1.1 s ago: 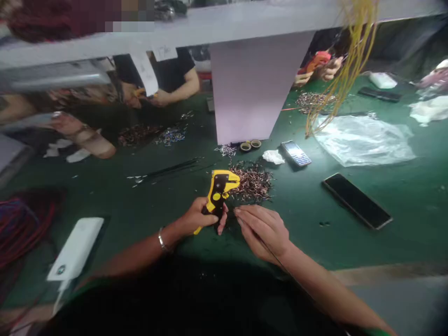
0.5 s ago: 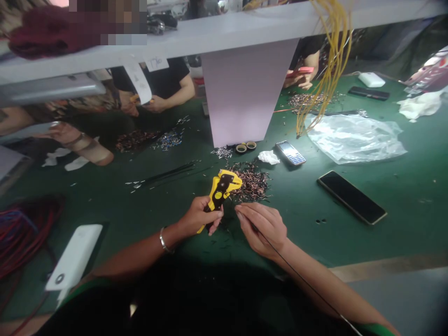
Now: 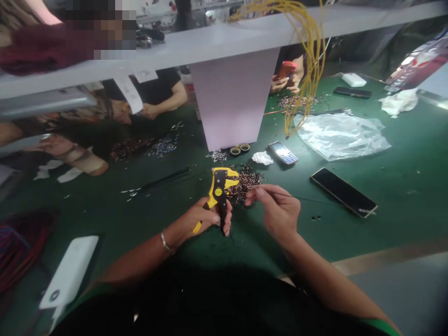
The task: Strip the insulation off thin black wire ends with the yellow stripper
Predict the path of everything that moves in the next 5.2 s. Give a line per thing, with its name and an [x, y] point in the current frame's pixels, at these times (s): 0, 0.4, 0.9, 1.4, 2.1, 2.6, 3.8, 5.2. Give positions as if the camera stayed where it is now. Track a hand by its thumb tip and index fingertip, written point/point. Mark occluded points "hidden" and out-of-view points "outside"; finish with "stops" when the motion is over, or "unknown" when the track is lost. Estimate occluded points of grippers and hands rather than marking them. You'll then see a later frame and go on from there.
yellow and black wire stripper: [218, 193] [210, 199] [211, 204] [208, 204] [209, 205] [207, 203] [205, 198] [213, 204]
thin black wire with white tip: [309, 200] [269, 187] [265, 187] [264, 187] [263, 189] [264, 190] [292, 195] [276, 251]
left hand: [216, 223]/[229, 210] [208, 232]/[225, 218] [212, 238]/[226, 221] [213, 234]/[220, 223] [219, 232]/[218, 226] [220, 227]/[212, 226] [212, 227]/[218, 212] [224, 222]/[216, 221]
right hand: [256, 189]/[253, 189] [252, 183]/[250, 185] [251, 183]/[248, 185] [250, 184]/[246, 186] [249, 186]/[246, 187] [248, 186]/[244, 188] [251, 191]/[248, 189] [230, 215]/[221, 213]

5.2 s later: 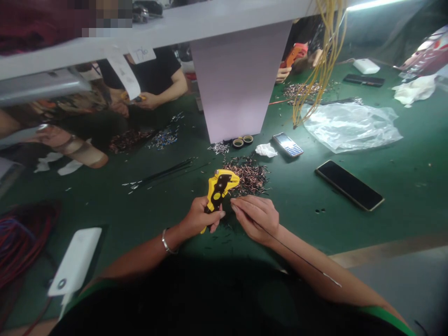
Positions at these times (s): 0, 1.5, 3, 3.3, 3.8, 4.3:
yellow and black wire stripper: [216, 197] [216, 199] [208, 191] [204, 187] [201, 184] [208, 187]
thin black wire with white tip: [283, 245] [271, 188] [275, 181] [284, 183] [271, 190] [293, 183]
left hand: [228, 214]/[220, 214] [223, 229]/[229, 218] [218, 216]/[219, 208] [218, 207]/[217, 201] [216, 203]/[214, 199] [217, 208]/[219, 198]
right hand: [235, 208]/[225, 206] [247, 183]/[243, 183] [251, 180]/[250, 183] [249, 182]/[248, 185] [234, 197]/[235, 200] [254, 179]/[256, 184]

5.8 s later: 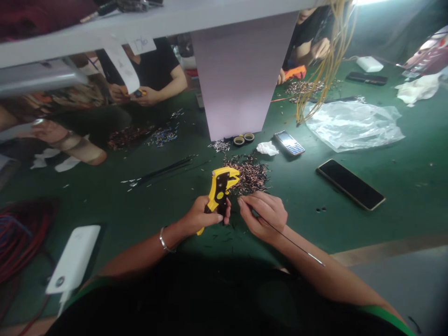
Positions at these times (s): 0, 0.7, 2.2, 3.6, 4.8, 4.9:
thin black wire with white tip: [281, 234] [276, 236] [277, 185] [279, 178] [274, 178] [274, 178]
left hand: [224, 220]/[230, 208] [230, 216]/[225, 214] [224, 226]/[229, 218] [219, 224]/[227, 214] [225, 224]/[223, 217] [225, 222]/[222, 218]
right hand: [242, 201]/[238, 206] [239, 205]/[235, 208] [250, 182]/[251, 188] [258, 174]/[260, 181] [255, 176]/[258, 183] [255, 177]/[257, 184]

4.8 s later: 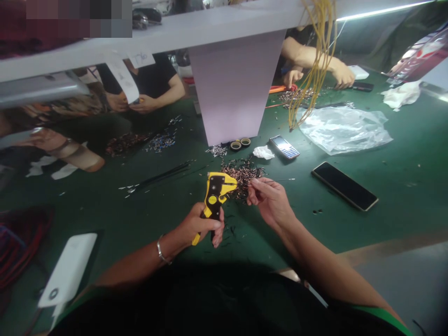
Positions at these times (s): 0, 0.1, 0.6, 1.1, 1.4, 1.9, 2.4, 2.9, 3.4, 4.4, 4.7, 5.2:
yellow and black wire stripper: [212, 201] [212, 201] [205, 189] [200, 186] [200, 187] [196, 185] [209, 188] [212, 192] [213, 194] [217, 199] stops
thin black wire with white tip: [270, 181] [269, 182] [273, 182] [259, 191] [258, 191] [263, 188] [286, 187] [292, 191] [282, 203] [271, 216] [270, 216] [263, 219]
left hand: [223, 228]/[221, 221] [223, 226]/[220, 222] [214, 215]/[215, 205] [215, 206]/[212, 200] [214, 207]/[213, 202] [209, 206]/[208, 198] [214, 213]/[222, 198] [214, 220]/[224, 204] [214, 223]/[226, 205] [223, 224]/[227, 215] [226, 221]/[224, 216] [226, 217]/[221, 216]
right hand: [251, 179]/[254, 187] [251, 181]/[253, 187] [251, 180]/[253, 185] [233, 198]/[237, 203] [233, 199]/[236, 204] [239, 193]/[243, 199] [255, 182]/[256, 190] [259, 182]/[258, 189] [247, 193]/[246, 203] [239, 203]/[238, 210] [239, 204]/[238, 212] [237, 206]/[235, 213]

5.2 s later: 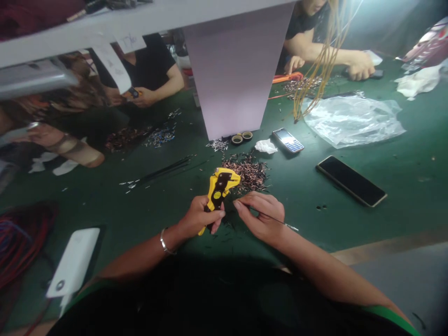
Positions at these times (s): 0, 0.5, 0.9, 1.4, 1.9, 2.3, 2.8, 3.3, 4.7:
yellow and black wire stripper: [218, 196] [218, 193] [218, 193] [221, 197] [215, 188] [214, 184] [219, 183] [223, 187] [218, 185]
thin black wire with white tip: [267, 217] [268, 211] [271, 212] [270, 212] [273, 199] [275, 197] [273, 205] [276, 207] [275, 200]
left hand: [228, 213]/[223, 212] [224, 220]/[230, 207] [224, 221]/[230, 206] [230, 216]/[223, 213] [220, 212]/[229, 202] [212, 215]/[230, 193] [215, 217]/[231, 191] [217, 223]/[234, 198] [224, 210]/[224, 205]
right hand: [240, 202]/[237, 210] [243, 200]/[239, 207] [244, 199]/[242, 206] [242, 200]/[241, 209] [247, 192]/[245, 200] [250, 188]/[249, 196] [251, 191]/[247, 198] stops

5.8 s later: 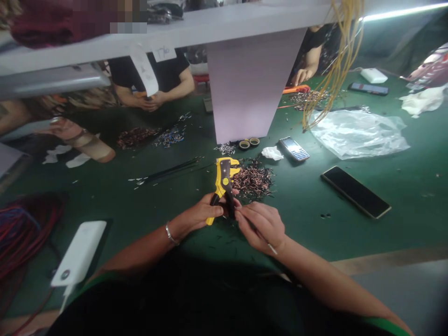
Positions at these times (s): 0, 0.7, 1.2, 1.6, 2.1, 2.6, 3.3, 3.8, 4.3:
yellow and black wire stripper: [225, 184] [222, 186] [226, 194] [229, 188] [263, 175] [246, 199] [227, 198] [222, 199] hidden
thin black wire with white tip: [258, 233] [225, 234] [213, 238] [205, 240] [201, 229] [197, 230] [197, 234] hidden hidden
left hand: [224, 212]/[238, 196] [224, 216]/[236, 203] [226, 226]/[233, 223] [227, 223]/[233, 213] [227, 205]/[232, 204] [221, 197]/[228, 187] [224, 199]/[220, 209] [219, 194]/[216, 209] [219, 194]/[218, 210]
right hand: [239, 215]/[233, 216] [246, 202]/[243, 200] [222, 201]/[230, 209] [228, 196]/[236, 195] [264, 181]/[269, 182] [249, 205]/[251, 201] [228, 204]/[231, 202] [216, 221]/[223, 206] unknown

